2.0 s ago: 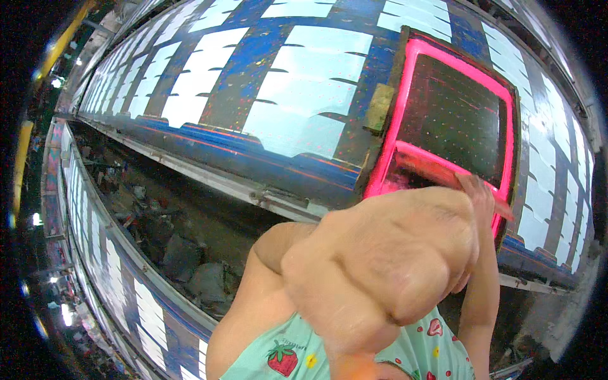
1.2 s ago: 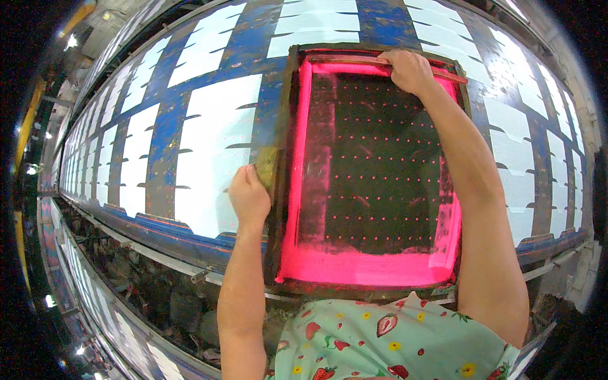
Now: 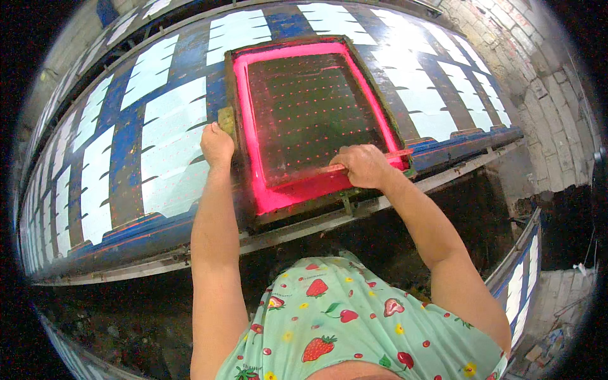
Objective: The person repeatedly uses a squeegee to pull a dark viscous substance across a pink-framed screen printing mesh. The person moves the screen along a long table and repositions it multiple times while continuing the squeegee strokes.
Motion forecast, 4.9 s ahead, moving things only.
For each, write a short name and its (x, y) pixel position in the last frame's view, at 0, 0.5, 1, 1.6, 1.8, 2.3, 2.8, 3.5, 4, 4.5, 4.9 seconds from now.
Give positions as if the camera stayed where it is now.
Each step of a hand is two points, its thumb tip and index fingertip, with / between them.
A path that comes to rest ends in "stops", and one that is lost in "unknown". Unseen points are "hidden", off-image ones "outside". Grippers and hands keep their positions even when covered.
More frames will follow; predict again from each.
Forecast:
wooden screen printing frame with pink-edged mesh: (312, 119) (312, 119) (296, 123) (323, 113) (329, 109) (388, 94) (429, 100) (410, 107) (422, 100) stops
long red ink-stained squeegee: (340, 169) (342, 187) (351, 182) (351, 182) (351, 182) (351, 182) (351, 182) (429, 163) (438, 148) (444, 145) (413, 92)
left hand: (214, 122)/(216, 127) (205, 123)/(205, 127) (210, 133)/(204, 146) (222, 140)/(212, 144) (221, 138)/(212, 142) (286, 105)/(273, 105) (363, 102)/(350, 100) (363, 106)/(351, 105) (369, 96)/(355, 101) (369, 99)/(353, 98) (369, 103)/(357, 101)
right hand: (351, 169)/(336, 165) (345, 205)/(340, 184) (402, 154)/(398, 143) (399, 156)/(396, 148) (403, 151)/(399, 142) (441, 131)/(439, 125) (464, 136)/(461, 131) (467, 154)/(467, 142) (455, 145)/(444, 140) (455, 145)/(446, 138) (424, 92)/(417, 87)

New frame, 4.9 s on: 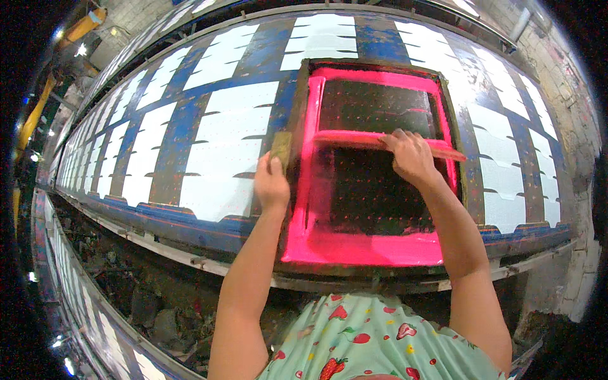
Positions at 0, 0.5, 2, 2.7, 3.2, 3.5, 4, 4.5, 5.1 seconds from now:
wooden screen printing frame with pink-edged mesh: (372, 161) (374, 162) (381, 167) (390, 174) (478, 175) (499, 182) (504, 182) (496, 176) (502, 181)
long red ink-stained squeegee: (389, 144) (384, 78) (381, 251) (500, 252) (500, 252) (500, 252) (500, 252) (503, 244) (507, 236)
left hand: (275, 158)/(271, 151) (267, 165)/(263, 166) (293, 161)/(281, 158) (283, 138)/(276, 132) (392, 151)/(373, 138) (439, 169)/(426, 159) (446, 175)/(436, 168) (451, 168)/(434, 168) (457, 168)/(440, 160)
right hand: (396, 149)/(386, 139) (386, 79)/(378, 74) (384, 257)/(379, 246) (463, 221)/(461, 216) (521, 223)/(517, 216) (533, 224)/(530, 219) (534, 232)/(536, 223) (517, 249)/(512, 239) (517, 242)/(512, 234)

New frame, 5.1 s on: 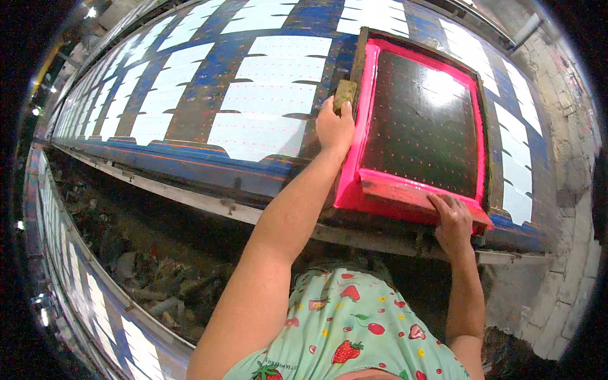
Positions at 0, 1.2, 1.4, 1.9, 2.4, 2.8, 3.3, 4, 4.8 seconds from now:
wooden screen printing frame with pink-edged mesh: (420, 128) (419, 127) (419, 127) (418, 130) (420, 136) (420, 140) (418, 137) (490, 156) (505, 171)
long red ink-stained squeegee: (429, 202) (426, 58) (427, 57) (431, 110) (425, 211) (420, 218) (359, 215) stops
left hand: (347, 102)/(332, 96) (323, 111)/(313, 107) (323, 107)/(317, 108) (329, 103)/(318, 113) (347, 110)/(330, 107) (344, 109)/(332, 104) (341, 104)/(332, 98) (445, 123)/(435, 112) (479, 158)/(471, 149)
right hand: (442, 211)/(432, 197) (438, 62)/(427, 53) (436, 59)/(428, 52) (443, 114)/(436, 109) (434, 215)/(428, 204) (447, 218)/(453, 204) (478, 193)/(481, 188) (524, 203)/(525, 198) (532, 225)/(537, 216)

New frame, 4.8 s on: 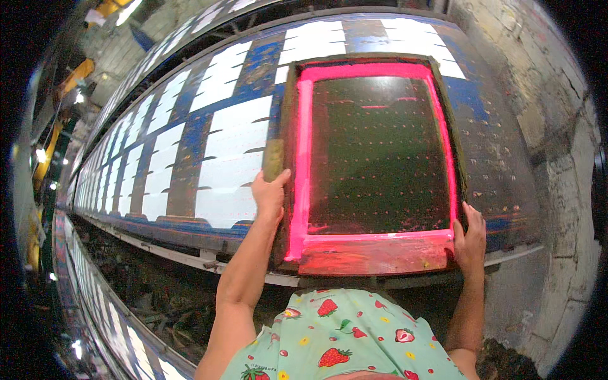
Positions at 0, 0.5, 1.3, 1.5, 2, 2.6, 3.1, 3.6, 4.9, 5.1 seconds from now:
wooden screen printing frame with pink-edged mesh: (372, 161) (371, 157) (368, 162) (368, 162) (368, 162) (368, 162) (368, 162) (368, 162) (344, 179) (317, 248)
long red ink-stained squeegee: (378, 256) (390, 241) (395, 204) (389, 158) (370, 85) (370, 81) (372, 104) (384, 200) (416, 319) (416, 319)
left hand: (288, 172)/(280, 166) (295, 167)/(281, 163) (265, 349)/(266, 349) (273, 336)/(273, 336) (292, 338)/(292, 339) (304, 345)/(302, 345) (300, 378)/(299, 374) (270, 196)/(260, 185) (214, 264)/(190, 253) outside
right hand: (454, 221)/(466, 204) (397, 252)/(386, 240) (402, 211)/(387, 199) (395, 164)/(379, 152) (372, 88)/(360, 81) (378, 78)/(366, 72) (379, 102)/(369, 98) (389, 206)/(381, 199) (464, 203)/(445, 199) (458, 204)/(438, 204)

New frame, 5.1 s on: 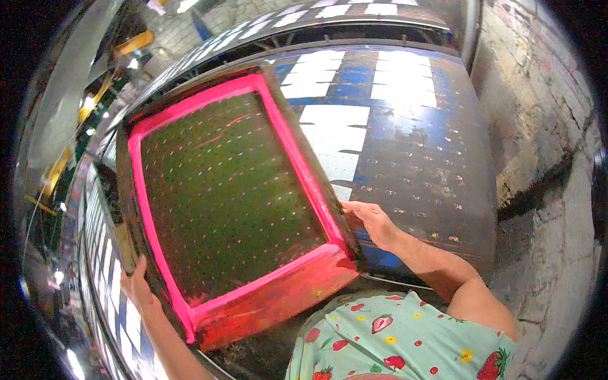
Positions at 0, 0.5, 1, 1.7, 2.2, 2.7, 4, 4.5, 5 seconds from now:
wooden screen printing frame with pink-edged mesh: (228, 199) (253, 347) outside (380, 334) (386, 291) (420, 201) (420, 70) (411, 55) (417, 47)
left hand: (141, 257)/(132, 252) outside outside outside outside (427, 344)/(407, 356) (439, 118)/(427, 126) (424, 92)/(414, 97) (435, 66)/(430, 71)
right hand: (353, 206)/(337, 204) (368, 293)/(344, 294) (400, 330)/(377, 333) (476, 225)/(453, 233) (480, 194)/(457, 197) (467, 116)/(450, 123) (456, 44)/(445, 50) (450, 30)/(440, 35) (437, 18)/(428, 24)

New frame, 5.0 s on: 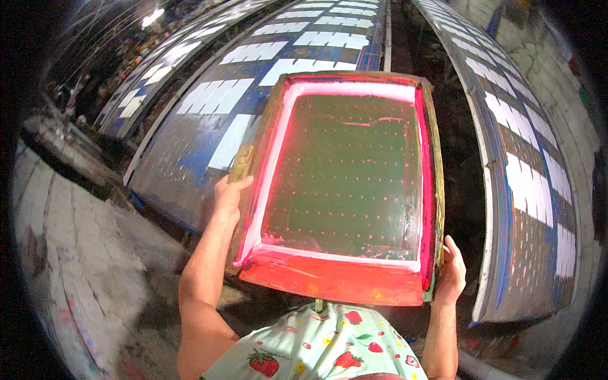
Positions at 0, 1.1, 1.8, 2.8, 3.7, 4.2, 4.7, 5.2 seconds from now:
wooden screen printing frame with pink-edged mesh: (342, 182) (250, 187) (274, 150) (275, 164) (274, 160) (277, 164) (275, 167) (278, 168)
long red ink-stained squeegee: (331, 280) (331, 280) (331, 280) (340, 207) (333, 174) (237, 161) (215, 161) (226, 159)
left hand: (250, 178)/(247, 171) (202, 278)/(193, 284) (249, 230)/(239, 236) (252, 228)/(246, 234) (247, 241)/(258, 237) (248, 250)/(264, 244) (249, 252)/(262, 249) (249, 253)/(260, 248)
right hand: (458, 260)/(446, 237) (330, 141)/(320, 138) (334, 109)/(327, 112) (361, 154)/(345, 159) (335, 155)/(318, 159) (238, 141)/(232, 144) (220, 135)/(210, 140) (227, 135)/(221, 139)

